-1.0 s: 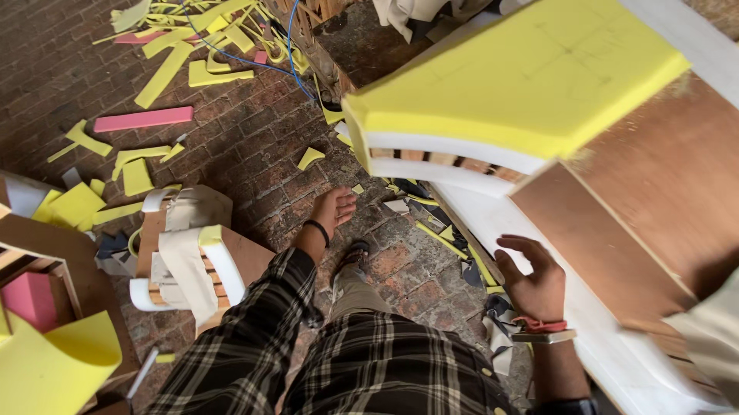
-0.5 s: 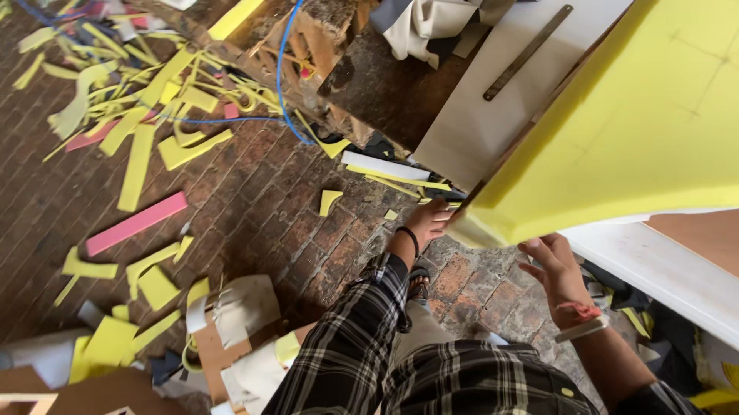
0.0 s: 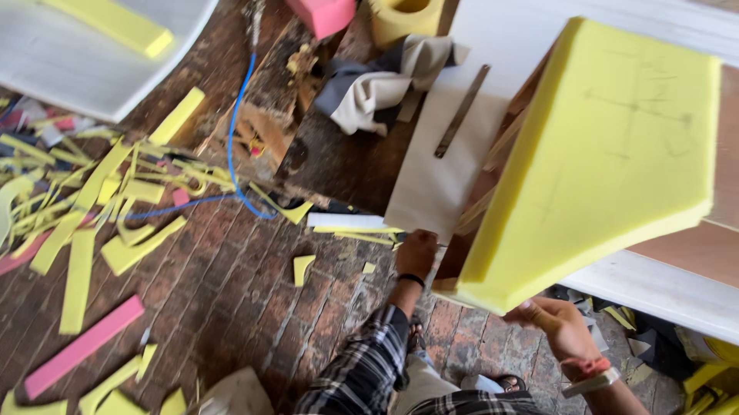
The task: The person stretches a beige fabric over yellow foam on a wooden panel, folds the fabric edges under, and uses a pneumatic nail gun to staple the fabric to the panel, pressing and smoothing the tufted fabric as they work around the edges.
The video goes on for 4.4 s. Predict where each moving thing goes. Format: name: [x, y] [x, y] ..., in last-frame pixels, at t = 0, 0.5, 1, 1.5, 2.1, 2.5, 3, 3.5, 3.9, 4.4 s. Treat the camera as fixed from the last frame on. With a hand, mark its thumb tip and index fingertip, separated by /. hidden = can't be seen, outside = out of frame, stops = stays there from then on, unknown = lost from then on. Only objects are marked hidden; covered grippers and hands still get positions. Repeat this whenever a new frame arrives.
metal ruler: [462, 111] [472, 104] [482, 83] [477, 33] [608, 81] hidden hidden hidden hidden hidden
left hand: [438, 230]/[436, 233] [453, 154]/[431, 144] [462, 127]/[457, 128] [464, 69]/[450, 56] [652, 205]/[650, 191] outside outside outside outside outside
right hand: [518, 301]/[505, 313] [535, 190]/[569, 147] [534, 191]/[569, 150] [532, 192]/[565, 154] [655, 313]/[654, 298] outside outside outside outside outside

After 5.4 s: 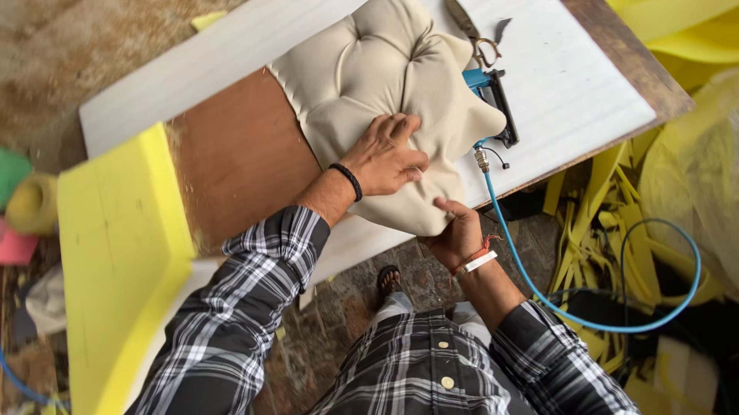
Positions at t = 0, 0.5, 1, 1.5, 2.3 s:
beige tufted fabric: [387, 104] [377, 105] [377, 106] [369, 105] [358, 93]
blue pneumatic nail gun: [490, 104] [490, 104] [490, 104] [490, 104] [481, 85]
left hand: [420, 178]/[418, 170] [410, 173]/[403, 170] [395, 176]/[390, 105] [405, 176]/[392, 131] [396, 161]/[395, 123]
right hand: [442, 198]/[430, 191] [425, 189]/[421, 181] [407, 182]/[405, 184] [396, 164]/[393, 167] [456, 120]/[466, 95]

